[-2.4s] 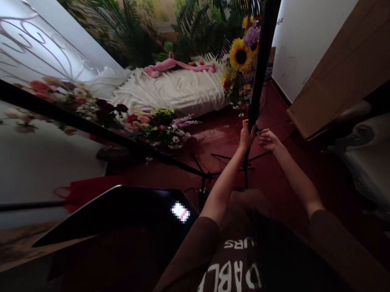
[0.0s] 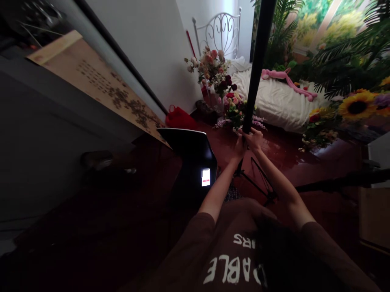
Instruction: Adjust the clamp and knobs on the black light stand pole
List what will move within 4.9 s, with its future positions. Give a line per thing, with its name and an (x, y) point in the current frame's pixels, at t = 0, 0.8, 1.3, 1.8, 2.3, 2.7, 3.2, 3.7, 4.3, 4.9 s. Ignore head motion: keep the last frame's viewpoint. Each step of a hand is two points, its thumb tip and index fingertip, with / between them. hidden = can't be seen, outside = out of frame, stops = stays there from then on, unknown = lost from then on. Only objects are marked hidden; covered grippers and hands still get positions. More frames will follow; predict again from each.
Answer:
black light stand pole: (344, 181) (344, 181) (344, 181) (344, 181) (344, 181) (344, 181) (344, 181) (344, 181) (344, 181) outside
black light stand pole: (250, 104) (250, 106) (250, 107) (249, 107) (250, 105) (250, 106) (249, 109) (248, 114) stops
left hand: (248, 137)/(247, 134) (248, 139)/(246, 135) (248, 138)/(245, 135) (247, 139)/(245, 137) (248, 139)/(245, 135) (247, 139)/(245, 136) (247, 139)/(246, 136) (245, 155)/(243, 153) (338, 184)/(340, 175) (341, 185)/(341, 179)
right hand: (241, 129)/(244, 130) (251, 143)/(255, 144) (252, 147)/(253, 148) (251, 151)/(254, 145) (253, 148)/(253, 147) (254, 145)/(251, 150) (255, 143)/(250, 150) (286, 194)/(283, 193) (343, 206)/(333, 202) (350, 196)/(342, 196)

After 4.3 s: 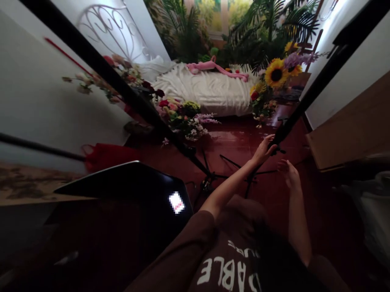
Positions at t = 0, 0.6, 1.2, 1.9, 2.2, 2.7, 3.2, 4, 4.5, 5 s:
right hand: (286, 161)/(281, 161) (284, 151)/(282, 153) (281, 154)/(290, 144) (289, 152)/(290, 143) (284, 146)/(285, 141) (286, 128)/(291, 125) (300, 118)/(301, 108) (281, 156)/(283, 150) (288, 142)/(283, 157) (282, 147)/(284, 158)

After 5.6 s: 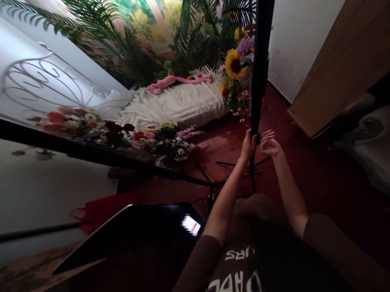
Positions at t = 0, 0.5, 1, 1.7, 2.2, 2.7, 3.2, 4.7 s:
black light stand pole: (257, 99) (245, 139) stops
black light stand pole: (128, 162) (128, 162) (100, 156) (108, 156) (101, 154) (104, 153) (108, 151) (90, 161)
left hand: (255, 134)/(254, 130) (231, 178)/(234, 180) (153, 175)/(163, 170) (158, 167)/(163, 163) (159, 168)/(162, 165) stops
right hand: (263, 136)/(269, 131) (261, 155)/(258, 155) (249, 164)/(246, 164) (182, 168)/(178, 177) (174, 168)/(182, 171) (171, 173)/(180, 170) (156, 168)/(157, 164) (143, 178)/(134, 160)

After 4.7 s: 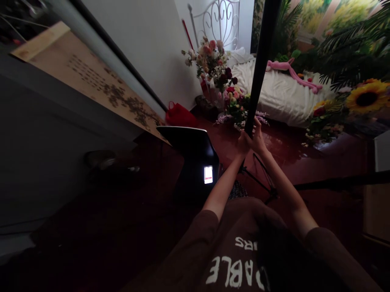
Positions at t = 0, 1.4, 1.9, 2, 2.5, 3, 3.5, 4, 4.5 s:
black light stand pole: (344, 182) (344, 182) (344, 182) (344, 182) (344, 182) (344, 182) outside outside outside
black light stand pole: (253, 102) (253, 104) (253, 105) (253, 105) (252, 104) (251, 110) stops
right hand: (245, 132)/(253, 117) (254, 146)/(255, 144) (252, 143)/(255, 147) (253, 142)/(255, 148) (254, 141)/(251, 146) (284, 179)/(282, 180) (360, 197)/(347, 203) (359, 193)/(362, 206) (353, 199)/(361, 205)

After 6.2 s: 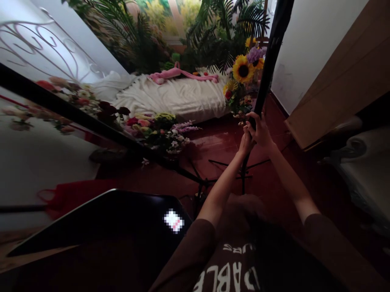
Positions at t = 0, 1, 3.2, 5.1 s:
black light stand pole: (261, 97) (260, 102) (223, 140) (223, 140)
black light stand pole: (122, 141) (122, 141) (107, 128) (110, 132)
right hand: (248, 123)/(245, 114) (263, 132)/(261, 132) (170, 161)/(177, 162) (147, 165)/(151, 157)

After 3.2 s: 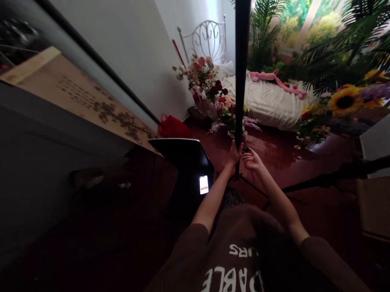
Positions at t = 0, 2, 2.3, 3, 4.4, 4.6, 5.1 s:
right hand: (246, 150)/(249, 153) (235, 144)/(238, 139) (234, 136)/(237, 134) (240, 121)/(240, 117) (246, 148)/(246, 155) (248, 146)/(248, 157) (255, 174)/(253, 179)

